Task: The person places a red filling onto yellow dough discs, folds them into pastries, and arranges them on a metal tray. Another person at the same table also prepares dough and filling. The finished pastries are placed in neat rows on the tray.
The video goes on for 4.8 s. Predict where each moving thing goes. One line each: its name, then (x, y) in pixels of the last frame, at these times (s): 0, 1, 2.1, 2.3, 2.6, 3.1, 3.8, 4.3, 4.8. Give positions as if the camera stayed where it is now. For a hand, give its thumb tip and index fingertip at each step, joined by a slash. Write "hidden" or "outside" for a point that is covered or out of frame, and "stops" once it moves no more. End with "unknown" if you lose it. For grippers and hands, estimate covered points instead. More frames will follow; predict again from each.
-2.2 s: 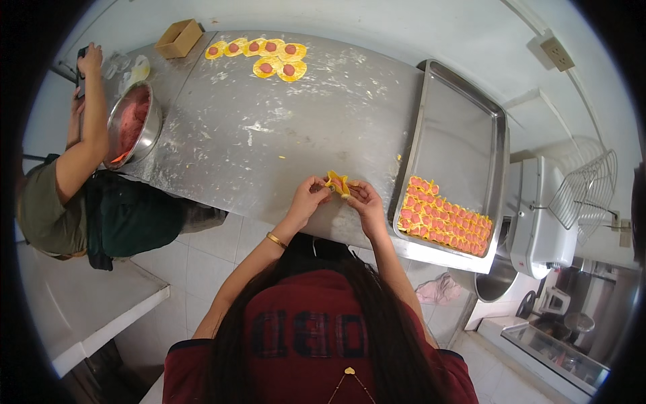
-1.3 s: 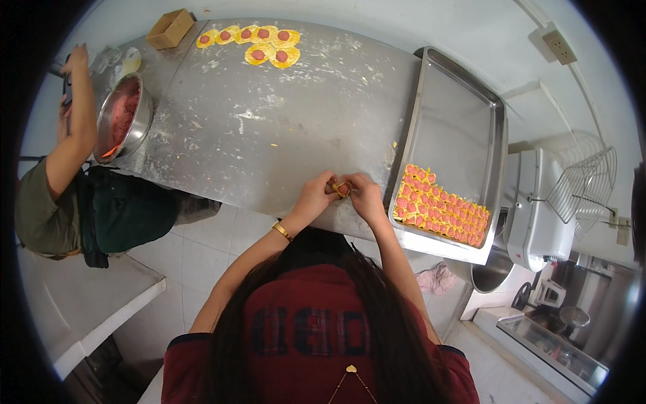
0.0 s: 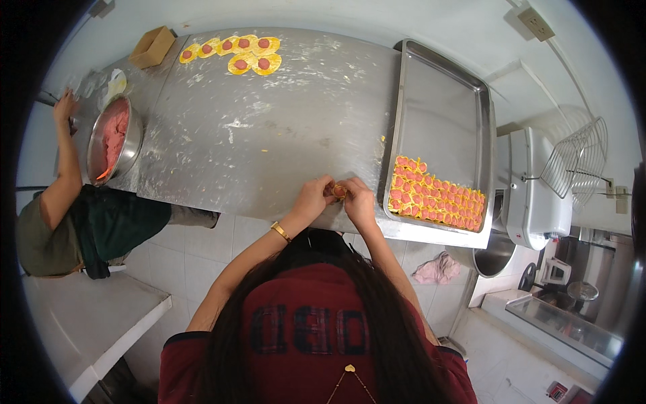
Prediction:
yellow dough wrapper with red filling: (337, 190) (339, 192) (426, 165) (424, 166) (423, 169) (425, 169) (431, 171) stops
yellow dough wrapper with red filling: (240, 65) (240, 65) (253, 152) (252, 154) (252, 154) (248, 153) (309, 174) (312, 171) (319, 171)
left hand: (337, 196)/(331, 186) (275, 129)/(276, 129) (239, 158)/(237, 159) (240, 164)/(236, 160) (238, 159)/(236, 157) (235, 155)/(235, 153) (295, 165)/(302, 165) (300, 173)/(303, 168) (308, 178)/(307, 170)
right hand: (346, 192)/(340, 182) (343, 198)/(339, 182) (425, 169)/(423, 158) (425, 170)/(419, 161) (425, 172)/(418, 162) (426, 172)/(420, 164) (324, 166)/(320, 164) (320, 176)/(319, 167) (329, 176)/(329, 169)

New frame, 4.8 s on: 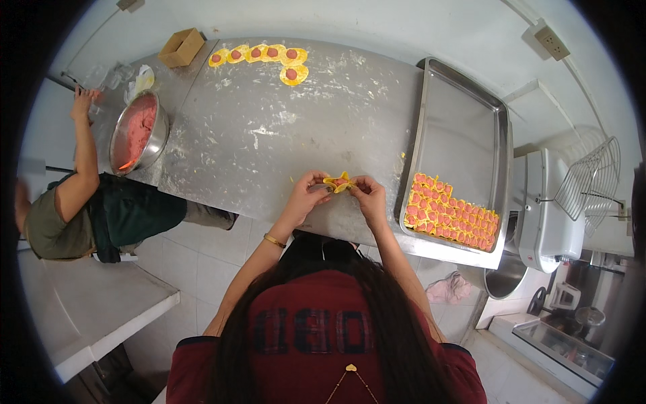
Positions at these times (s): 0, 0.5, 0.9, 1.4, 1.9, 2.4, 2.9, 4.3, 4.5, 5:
yellow dough wrapper with red filling: (339, 183) (346, 198) (347, 200) (346, 200) (346, 201) (353, 198) (353, 196) (451, 178) (444, 180) (447, 186)
yellow dough wrapper with red filling: (293, 75) (293, 75) (293, 75) (293, 75) (293, 75) (293, 75) (293, 75) (299, 106) (302, 151) (303, 179)
left hand: (328, 189)/(328, 181) (340, 204)/(336, 190) (343, 206)/(341, 197) (346, 208)/(337, 200) (346, 206)/(341, 198) (346, 204)/(345, 190) (347, 203)/(348, 193) (290, 117)/(285, 118) (287, 164)/(282, 166) (289, 190)/(284, 189)
right hand: (348, 188)/(349, 182) (352, 203)/(350, 188) (357, 206)/(350, 193) (353, 203)/(349, 195) (351, 201)/(349, 195) (363, 201)/(360, 187) (361, 202)/(355, 188) (447, 183)/(453, 177) (443, 182)/(446, 177) (448, 191)/(443, 181)

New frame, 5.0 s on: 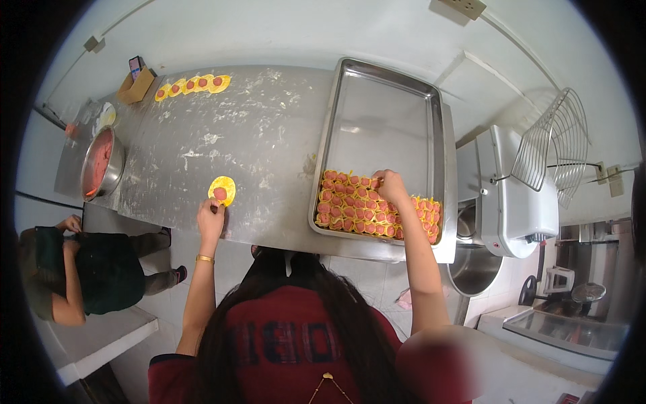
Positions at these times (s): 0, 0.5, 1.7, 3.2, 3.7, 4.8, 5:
yellow dough wrapper with red filling: (221, 192) (222, 192) (219, 193) (230, 196) (237, 194) (254, 213) (256, 209)
left hand: (220, 205)/(215, 205) (219, 204)/(213, 199) (221, 199)/(217, 203) (240, 201)/(243, 193) (244, 199)/(244, 194) (269, 223)/(267, 213) (272, 221)/(268, 211)
right hand: (379, 187)/(373, 178) (377, 184)/(366, 172) (243, 193)/(242, 185) (253, 202)/(254, 194) (266, 202)/(266, 192) (280, 219)/(275, 209) (279, 216)/(272, 204)

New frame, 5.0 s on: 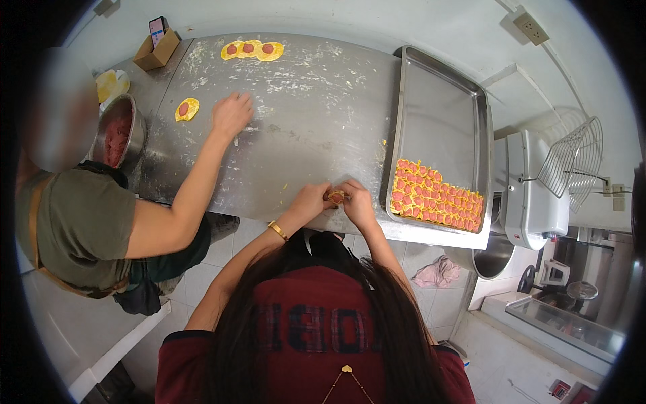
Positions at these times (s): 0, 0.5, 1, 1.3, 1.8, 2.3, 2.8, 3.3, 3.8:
yellow dough wrapper with red filling: (336, 196) (336, 194) (338, 195) (339, 193) (337, 193) (400, 188) (442, 169) (437, 175) (438, 175)
yellow dough wrapper with red filling: (270, 49) (270, 49) (270, 49) (270, 49) (270, 49) (270, 49) (285, 110) (305, 171) (309, 177)
left hand: (335, 204)/(329, 194) (336, 202)/(329, 193) (333, 200)/(327, 192) (332, 199)/(329, 189) (331, 198)/(331, 185) (287, 140)/(279, 137) (282, 118)/(273, 120) (294, 182)/(290, 178) (297, 180)/(291, 177)
right hand: (343, 199)/(337, 187) (344, 198)/(336, 187) (351, 194)/(344, 183) (350, 194)/(344, 181) (343, 195)/(336, 186) (395, 193)/(399, 178) (443, 174)/(442, 163) (440, 180)/(432, 170) (443, 179)/(433, 167)

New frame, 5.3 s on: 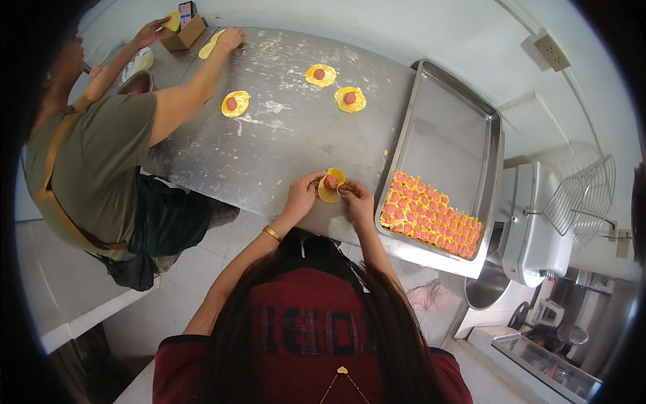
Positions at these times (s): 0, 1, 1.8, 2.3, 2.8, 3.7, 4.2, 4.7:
yellow dough wrapper with red filling: (331, 184) (339, 193) (341, 200) (340, 197) (338, 199) (341, 198) (347, 197) (347, 194)
left hand: (311, 183)/(321, 172) (327, 198)/(327, 190) (334, 206)/(333, 197) (336, 203)/(334, 193) (336, 207)/(333, 198) (334, 206)/(336, 195) (338, 201)/(340, 189) (325, 186)/(327, 178)
right hand: (343, 191)/(344, 179) (342, 201)/(346, 188) (348, 205)/(346, 193) (349, 204)/(345, 192) (347, 203)/(340, 193) (348, 204)/(349, 189) (350, 203)/(351, 190) (347, 202)/(354, 184)

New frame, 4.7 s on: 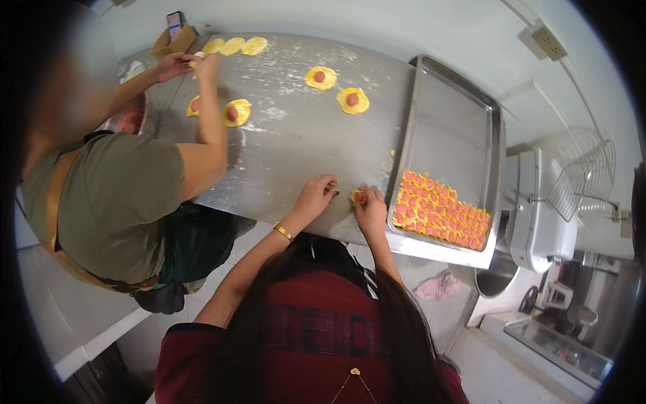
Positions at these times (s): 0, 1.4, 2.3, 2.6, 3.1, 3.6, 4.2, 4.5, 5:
yellow dough wrapper with red filling: (358, 197) (453, 192) (456, 194) (457, 196) hidden hidden hidden hidden hidden
yellow dough wrapper with red filling: (235, 113) (288, 165) (293, 169) (294, 170) (326, 174) (331, 191) (340, 187) (345, 197) (350, 204)
left hand: (334, 190)/(336, 181) (279, 177)/(272, 177) (276, 173)/(273, 170) (276, 171)/(275, 171) (308, 165)/(316, 162) (319, 190)/(324, 180) (329, 192)/(327, 185) (330, 200)/(330, 193) (341, 207)/(338, 195)
right hand: (357, 203)/(363, 186) (452, 196)/(452, 186) (457, 197)/(448, 184) (462, 200)/(453, 190) (356, 174)/(353, 170) (344, 192)/(341, 182) (346, 195)/(348, 183) (350, 201)/(350, 188) (356, 204)/(351, 191)

